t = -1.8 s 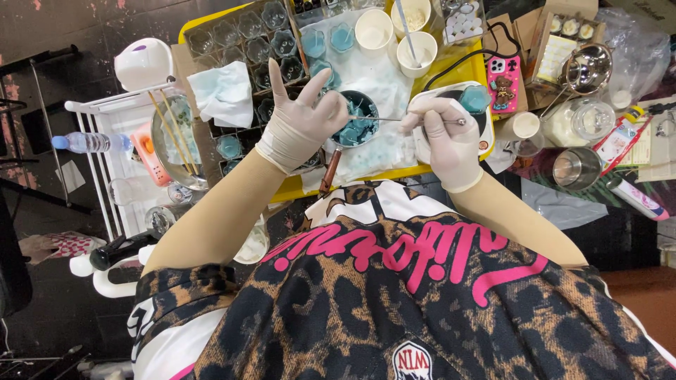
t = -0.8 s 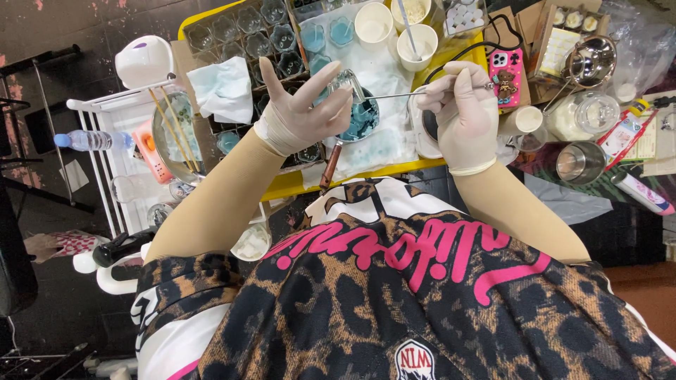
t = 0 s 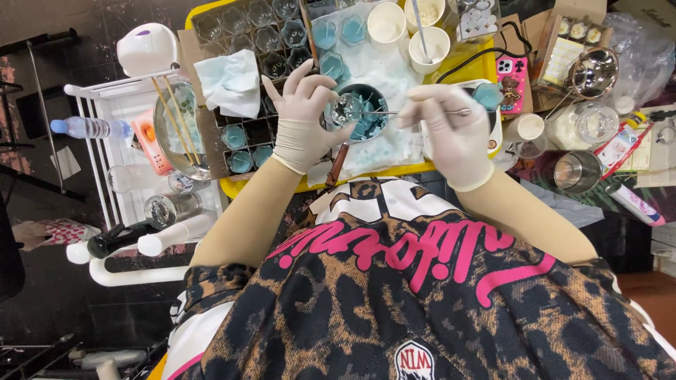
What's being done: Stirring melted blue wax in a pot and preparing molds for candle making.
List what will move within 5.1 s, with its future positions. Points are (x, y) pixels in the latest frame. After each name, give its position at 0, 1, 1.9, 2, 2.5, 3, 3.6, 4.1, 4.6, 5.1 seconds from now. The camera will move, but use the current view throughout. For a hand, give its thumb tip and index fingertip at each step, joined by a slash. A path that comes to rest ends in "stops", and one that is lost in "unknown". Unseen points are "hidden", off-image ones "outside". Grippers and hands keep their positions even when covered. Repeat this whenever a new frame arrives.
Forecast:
long metal stirring spoon: (410, 113) (383, 132) (385, 117) (375, 118) (370, 118) (364, 140) (367, 152) (374, 144) (385, 135) (411, 123)
small hexagonal glass: (346, 109) (339, 112) (340, 117) (339, 117) (338, 115) (333, 112) (333, 113) (328, 116) (306, 120) (272, 130)
left hand: (351, 127)/(333, 107) (343, 130)/(327, 111) (342, 135)/(328, 113) (342, 138)/(327, 113) (341, 135)/(329, 110) (337, 132)/(322, 111) (334, 127)/(324, 109) (335, 125)/(321, 111) (321, 133)/(299, 117) (290, 143)/(268, 131)
right hand: (428, 103)/(414, 95) (389, 126)/(377, 130) (391, 107)/(378, 102) (383, 109)/(370, 102) (376, 113)/(362, 110) (371, 140)/(359, 141) (374, 160)/(364, 159) (388, 165)/(378, 165) (410, 145)/(398, 148) (435, 122)/(423, 125)

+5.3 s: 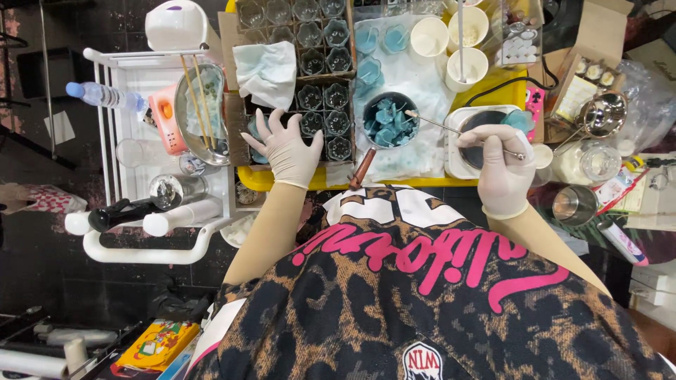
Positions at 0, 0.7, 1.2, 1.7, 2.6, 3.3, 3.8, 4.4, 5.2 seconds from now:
long metal stirring spoon: (463, 134) (614, 173) (608, 169) (606, 171) (619, 190) (633, 175) (630, 173) (610, 164) (467, 166)
small hexagonal glass: (519, 122) (519, 122) (520, 123) (517, 131) (535, 135) (516, 145) (511, 152) (481, 156) (427, 160)
left hand: (320, 135)/(301, 120) (461, 154)/(459, 117) (508, 144)/(495, 106) (482, 144)/(506, 124) (513, 162)/(494, 114) (507, 161)/(477, 139) (502, 166)/(476, 143) (470, 170)/(455, 149) (422, 174)/(412, 146)
right hand: (489, 136)/(477, 134) outside/(658, 173) (663, 178)/(647, 166) (669, 182)/(652, 171) outside/(675, 197) outside outside outside/(664, 160) (479, 163)/(464, 156)

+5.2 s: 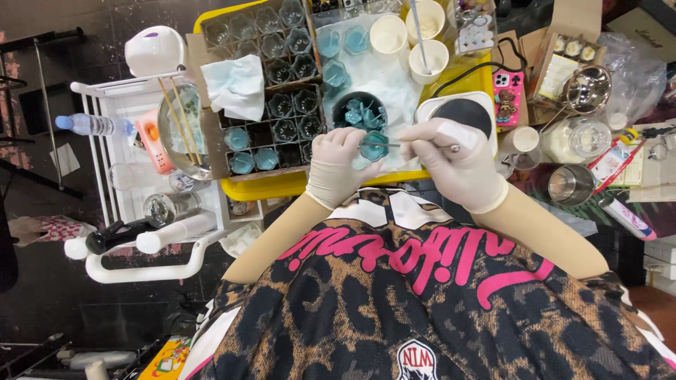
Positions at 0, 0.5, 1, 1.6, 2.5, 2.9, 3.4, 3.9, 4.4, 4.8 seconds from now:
long metal stirring spoon: (407, 146) (390, 149) (384, 151) (385, 148) (380, 169) (386, 167) (389, 153) (392, 140) (392, 131) (402, 125)
small hexagonal glass: (373, 146) (362, 143) (362, 147) (363, 143) (363, 139) (367, 139) (357, 139) (347, 136) hidden hidden
left hand: (379, 162)/(364, 135) (367, 161)/(352, 131) (369, 161)/(354, 136) (369, 161)/(353, 134) (366, 159)/(352, 127) (370, 159)/(358, 128) (363, 154)/(352, 125) (354, 152)/(342, 126) (332, 143)/(327, 124) (337, 132)/(342, 110)
right hand: (417, 142)/(402, 136) (396, 149)/(377, 142) (381, 150)/(367, 146) (383, 147)/(370, 141) (384, 186)/(370, 181) (394, 178)/(381, 175) (400, 156)/(389, 158) (405, 137)/(392, 138) (394, 124)/(381, 122) (414, 117)/(403, 112)

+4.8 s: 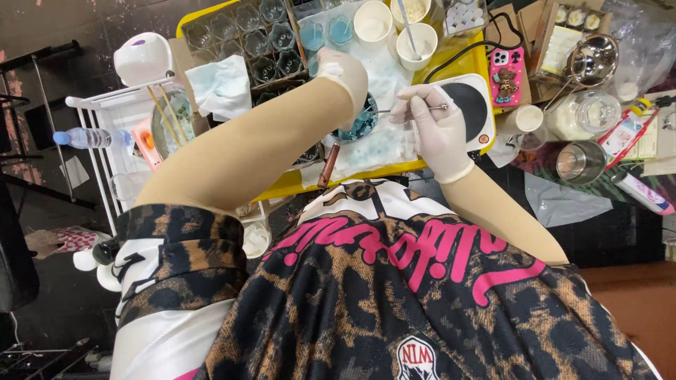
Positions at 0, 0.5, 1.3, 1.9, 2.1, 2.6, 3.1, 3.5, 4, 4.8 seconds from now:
long metal stirring spoon: (401, 110) (412, 109) (406, 120) (386, 151) (387, 141) (404, 125) (406, 120) (407, 120) (417, 101) (421, 88)
left hand: (336, 123)/(340, 101) (346, 65)/(343, 73) (341, 108)/(339, 106) (328, 104)/(328, 105) (326, 103)/(326, 103) (346, 95)/(342, 93) (333, 95)/(333, 97) (325, 108)/(336, 98) (339, 99)/(339, 98) (325, 85)/(337, 84)
right hand: (414, 100)/(401, 96) (434, 96)/(421, 92) (426, 114)/(414, 106) (401, 158)/(387, 160) (407, 152)/(391, 151) (422, 126)/(406, 125) (423, 119)/(409, 114) (417, 119)/(402, 117) (452, 87)/(438, 82) (469, 69)/(453, 61)

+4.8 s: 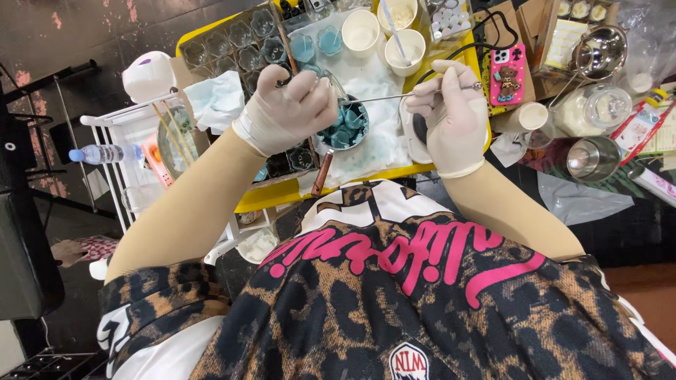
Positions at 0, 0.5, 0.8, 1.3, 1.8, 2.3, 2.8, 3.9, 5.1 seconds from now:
long metal stirring spoon: (410, 95) (402, 121) (393, 132) (387, 139) (395, 144) (406, 140) (410, 157) (600, 165) (576, 160)
small hexagonal glass: (334, 93) (323, 110) (322, 125) (294, 159) (296, 164) stops
hexagonal glass with blue wax: (307, 80) (307, 80) (307, 80) (307, 80) (307, 80) (307, 80) (335, 74) (491, 107) (492, 108)
hexagonal glass with blue wax: (330, 41) (330, 41) (330, 41) (330, 41) (330, 41) (330, 41) (330, 41) (330, 41) (362, 35)
left hand: (313, 98)/(324, 97) (329, 128)/(314, 99) (331, 144)/(312, 118) (306, 170)/(285, 153) (306, 173)/(283, 160) (292, 150)/(273, 136) (343, 89)/(324, 68) (474, 128)/(474, 100) (370, 52)/(340, 35)
right hand: (456, 73)/(440, 67) (431, 111)/(416, 108) (413, 129)/(400, 125) (409, 146)/(396, 146) (412, 152)/(401, 150) (423, 147)/(411, 147) (416, 174)/(406, 167) outside/(671, 185) (646, 178)/(636, 163)

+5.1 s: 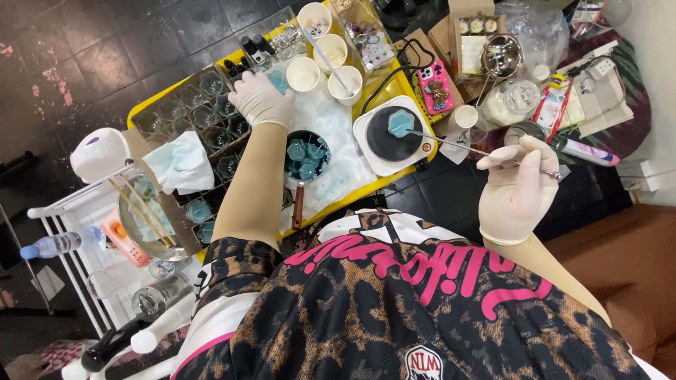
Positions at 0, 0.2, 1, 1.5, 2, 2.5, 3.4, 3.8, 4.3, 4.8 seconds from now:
hexagonal glass with blue wax: (276, 81) (275, 80) (301, 116) (373, 136) (374, 137) (384, 129) stops
hexagonal glass with blue wax: (245, 96) (245, 96) (245, 96) (245, 96) (245, 96) (256, 96) (258, 98) (340, 134) (405, 150) (418, 147)
left hand: (291, 92)/(260, 83) (290, 90)/(257, 80) (314, 130)/(289, 112) (372, 155)/(369, 127) (368, 157)/(372, 125) (277, 107)/(255, 92) (273, 107)/(242, 96) (357, 146)/(333, 129) (415, 165)/(398, 147) (430, 161)/(410, 142)
right hand: (537, 156)/(526, 144) (542, 157)/(530, 144) (394, 143)/(401, 109) (399, 142)/(403, 107) (411, 150)/(409, 101) (470, 131)/(473, 104) (472, 148)/(471, 132) (469, 145)/(469, 129) (477, 149)/(476, 134) (483, 146)/(482, 134)

